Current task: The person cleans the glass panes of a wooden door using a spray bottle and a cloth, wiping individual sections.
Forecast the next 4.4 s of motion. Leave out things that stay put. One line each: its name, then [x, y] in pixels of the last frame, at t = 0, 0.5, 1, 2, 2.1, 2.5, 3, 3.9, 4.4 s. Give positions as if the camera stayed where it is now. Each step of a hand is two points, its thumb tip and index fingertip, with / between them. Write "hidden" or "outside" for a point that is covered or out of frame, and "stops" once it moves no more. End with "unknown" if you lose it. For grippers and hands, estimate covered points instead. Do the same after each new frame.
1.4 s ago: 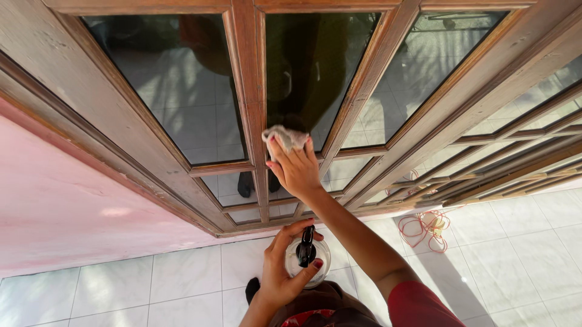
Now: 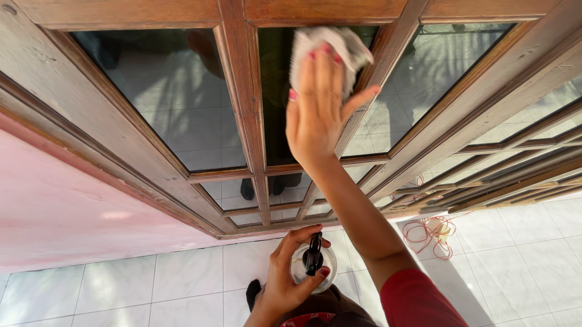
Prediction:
pale pink cleaning cloth: [327, 55] [284, 159] [310, 161] [285, 164] [285, 152] [299, 46] [315, 132] [282, 55] [299, 146]
clear spray bottle with black nozzle: [314, 264] [315, 266] [315, 272] [312, 271] [312, 270] [323, 271] [327, 269] stops
left hand: [327, 267]/[318, 226] [330, 269]/[318, 228] [328, 274]/[318, 232] [326, 273]/[315, 231] [324, 273]/[315, 230] [337, 274]/[328, 232] stops
right hand: [292, 91]/[316, 60] [276, 175]/[272, 157] [301, 176]/[302, 158] [268, 188]/[274, 163] [268, 174]/[273, 150] [266, 84]/[282, 44] [295, 153]/[306, 130] [269, 91]/[266, 65] [286, 166]/[292, 144]

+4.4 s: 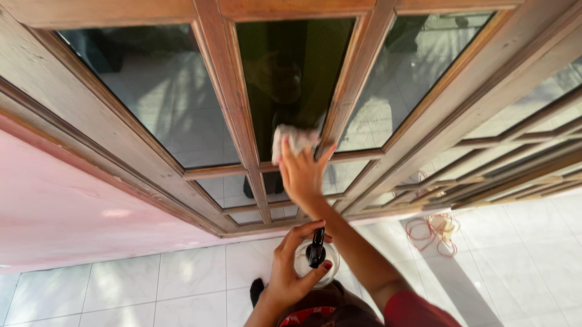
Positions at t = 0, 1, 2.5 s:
pale pink cleaning cloth: [294, 142] [295, 54] [476, 77]
clear spray bottle with black nozzle: [316, 259] [316, 263] [375, 207]
left hand: [326, 264]/[320, 222] [330, 266]/[322, 225] [386, 207]/[376, 171]
right hand: [282, 162]/[287, 140] [264, 98]/[283, 63] [465, 115]/[492, 93]

